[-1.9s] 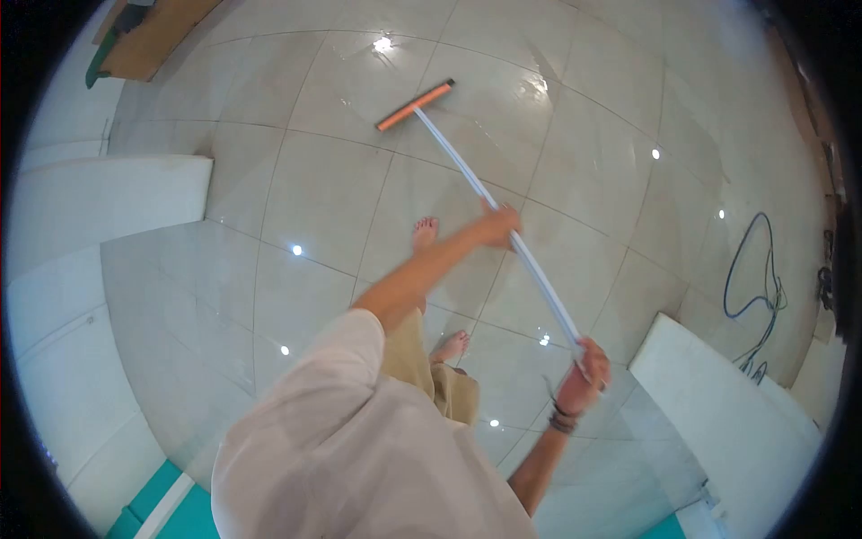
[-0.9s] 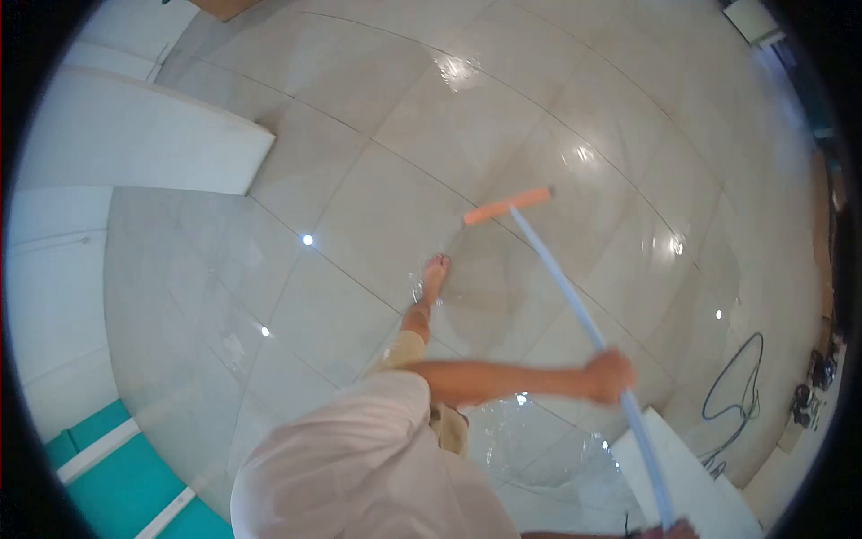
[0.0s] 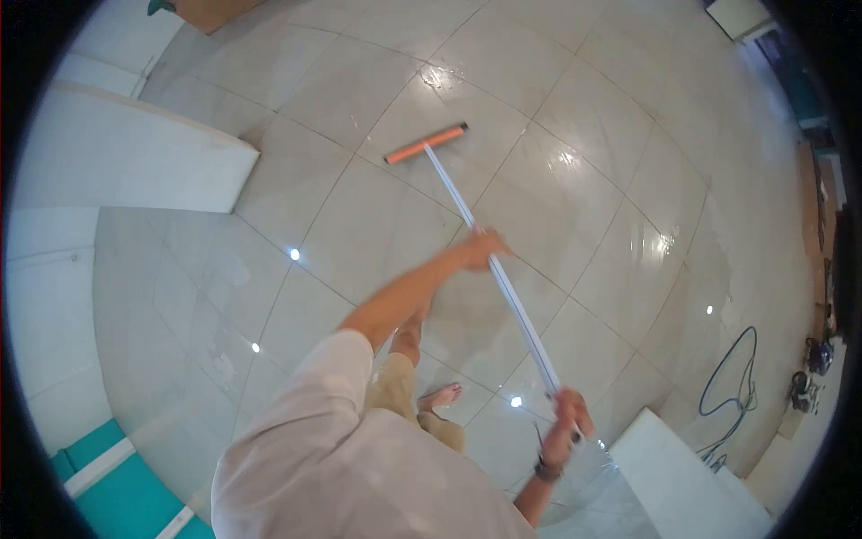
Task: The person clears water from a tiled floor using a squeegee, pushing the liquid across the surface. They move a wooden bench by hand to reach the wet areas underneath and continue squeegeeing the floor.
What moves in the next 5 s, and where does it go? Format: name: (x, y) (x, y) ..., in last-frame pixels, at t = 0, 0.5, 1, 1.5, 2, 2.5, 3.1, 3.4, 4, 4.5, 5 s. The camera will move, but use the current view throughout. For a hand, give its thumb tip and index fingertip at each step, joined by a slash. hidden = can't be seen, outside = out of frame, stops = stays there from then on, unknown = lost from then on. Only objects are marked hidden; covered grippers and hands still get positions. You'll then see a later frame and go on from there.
orange floor squeegee with long white handle: (490, 256) (560, 470) (490, 229) (348, 198) (483, 465) (471, 518) (231, 164) (231, 181) (228, 172) (254, 209) (390, 452)
left hand: (492, 266)/(507, 254) (563, 497)/(569, 490) (528, 276)/(533, 273) (363, 200)/(365, 173) (504, 482)/(508, 470) (495, 530)/(504, 525) (260, 150)/(257, 145) (252, 175)/(243, 158) (253, 165)/(246, 154) (295, 213)/(290, 195) (423, 484)/(433, 471)
right hand: (567, 403)/(558, 404) outside (681, 484)/(660, 486) (369, 285)/(367, 284) outside outside (227, 209)/(226, 215) (225, 214)/(225, 212) (228, 207)/(227, 205) (263, 269)/(267, 274) outside

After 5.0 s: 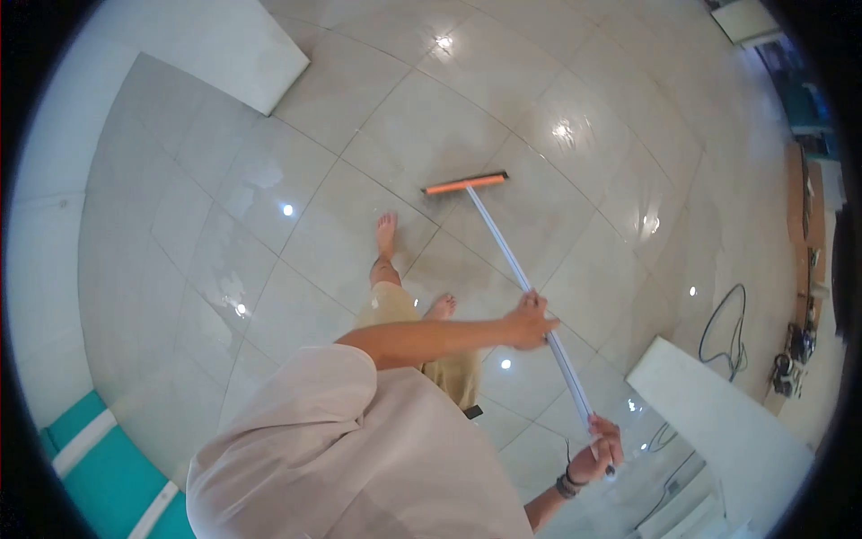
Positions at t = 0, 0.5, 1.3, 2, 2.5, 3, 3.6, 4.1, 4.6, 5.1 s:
orange floor squeegee with long white handle: (525, 283) (553, 392) (360, 152) (547, 427) (360, 242) (306, 236) (495, 468) (358, 447) (215, 323) (389, 464)
left hand: (546, 338)/(554, 319) (571, 438)/(584, 428) (372, 154)/(371, 144) (560, 456)/(565, 448) (427, 270)/(434, 264) (332, 237)/(328, 225) (515, 492)/(522, 480) (412, 463)/(409, 459) (241, 289)/(238, 286) (434, 468)/(432, 457)
right hand: (600, 443)/(596, 446) outside (403, 197)/(400, 201) outside (578, 470)/(558, 414) (365, 330)/(360, 335) outside outside (230, 403)/(235, 403) outside

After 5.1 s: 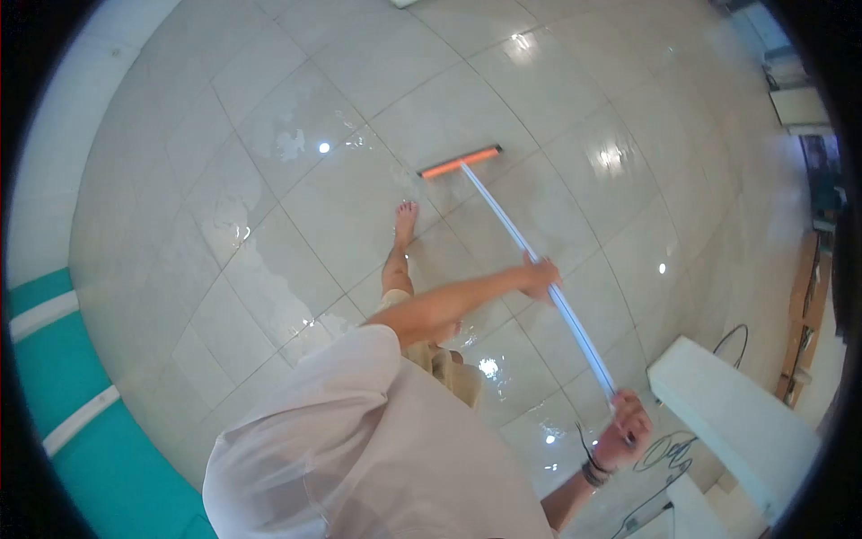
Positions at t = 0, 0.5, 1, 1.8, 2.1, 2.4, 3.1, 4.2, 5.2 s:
orange floor squeegee with long white handle: (532, 256) (571, 386) (343, 87) (383, 247) (499, 403) (513, 447) (253, 201) (469, 501) (293, 391)
left hand: (552, 306)/(549, 292) (589, 419)/(593, 415) (371, 97)/(376, 92) (432, 273)/(444, 259) (525, 422)/(533, 417) (538, 463)/(544, 462) (270, 185)/(266, 171) (496, 498)/(503, 495) (311, 364)/(309, 355)
right hand: (638, 420)/(624, 429) outside (411, 144)/(406, 127) (470, 419)/(474, 420) outside outside (256, 244)/(255, 247) outside (326, 471)/(326, 471)

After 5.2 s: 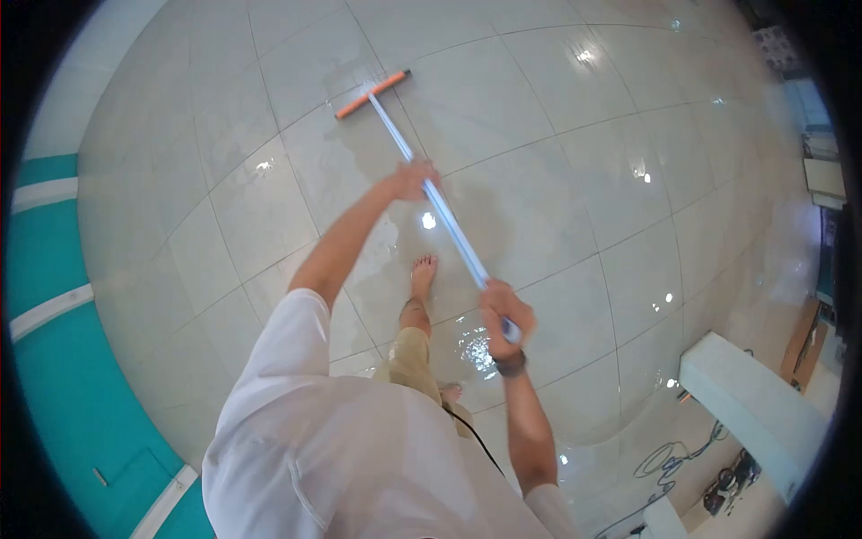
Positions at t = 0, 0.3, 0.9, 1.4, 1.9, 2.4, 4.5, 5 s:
orange floor squeegee with long white handle: (431, 191) (533, 379) (550, 503) (399, 342) (478, 468) outside outside (456, 496)
left hand: (431, 193)/(433, 181) (531, 366)/(530, 355) (554, 516)/(555, 511) (399, 293)/(391, 285) (476, 440)/(473, 431) outside/(520, 537) outside (459, 459)/(458, 451)
right hand: (491, 304)/(488, 305) (587, 503)/(587, 503) outside (435, 453)/(436, 459) outside outside outside outside

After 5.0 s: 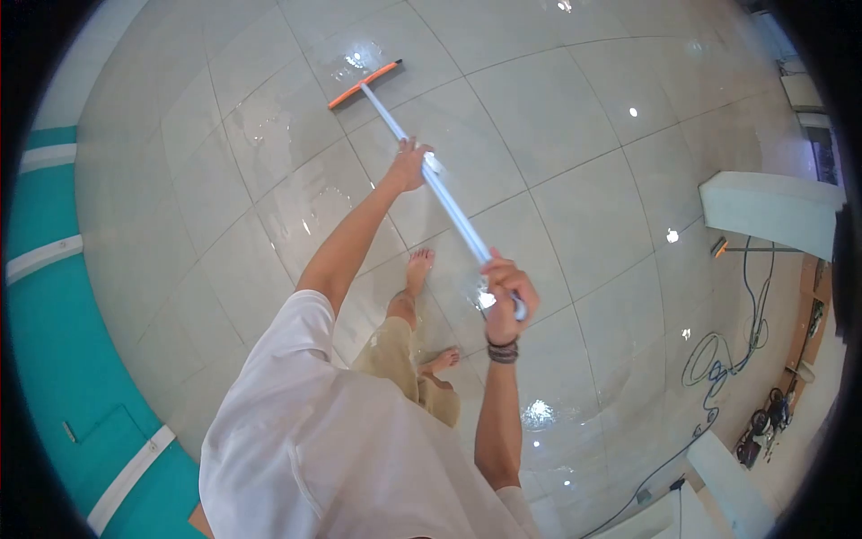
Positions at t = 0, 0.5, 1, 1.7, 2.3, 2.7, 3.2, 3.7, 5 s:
orange floor squeegee with long white handle: (431, 177) (576, 415) (456, 362) (443, 402) (543, 529) outside (548, 427) (608, 508) (642, 354)
left hand: (437, 172)/(434, 149) (589, 440)/(592, 421) (497, 387)/(493, 379) (447, 374)/(447, 364) (543, 516)/(548, 509) (545, 524)/(550, 522) (530, 387)/(533, 382) (598, 503)/(602, 497) (616, 342)/(626, 332)
right hand: (507, 291)/(506, 290) outside outside (499, 507)/(503, 506) outside outside (568, 495)/(571, 494) outside (681, 432)/(678, 433)

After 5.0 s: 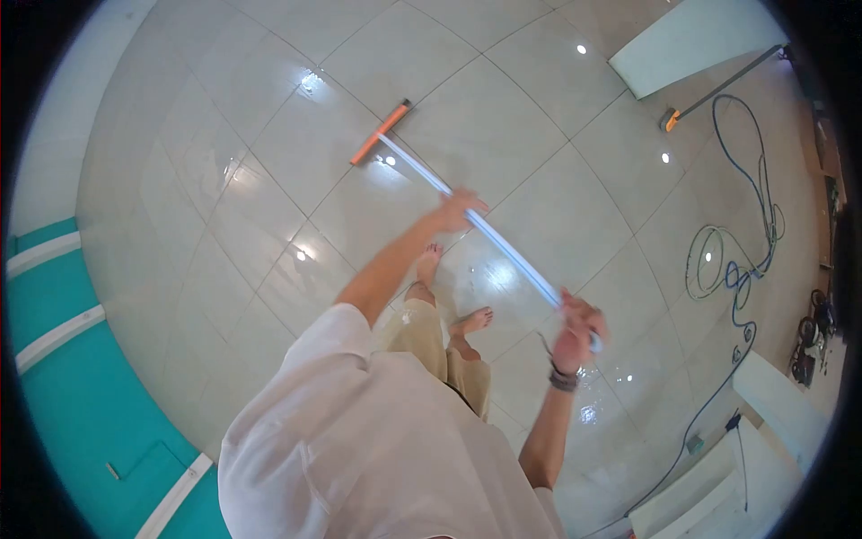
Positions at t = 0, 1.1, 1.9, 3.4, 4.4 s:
orange floor squeegee with long white handle: (474, 217) (515, 86) (530, 141) (454, 3) outside
left hand: (476, 226)/(485, 211) (532, 118)/(538, 111) (544, 188)/(549, 177) (452, 37)/(449, 31) (584, 19)/(587, 15)
right hand: (577, 317)/(576, 322) (790, 196)/(768, 198) (680, 240)/(667, 241) (533, 16)/(522, 20) unknown

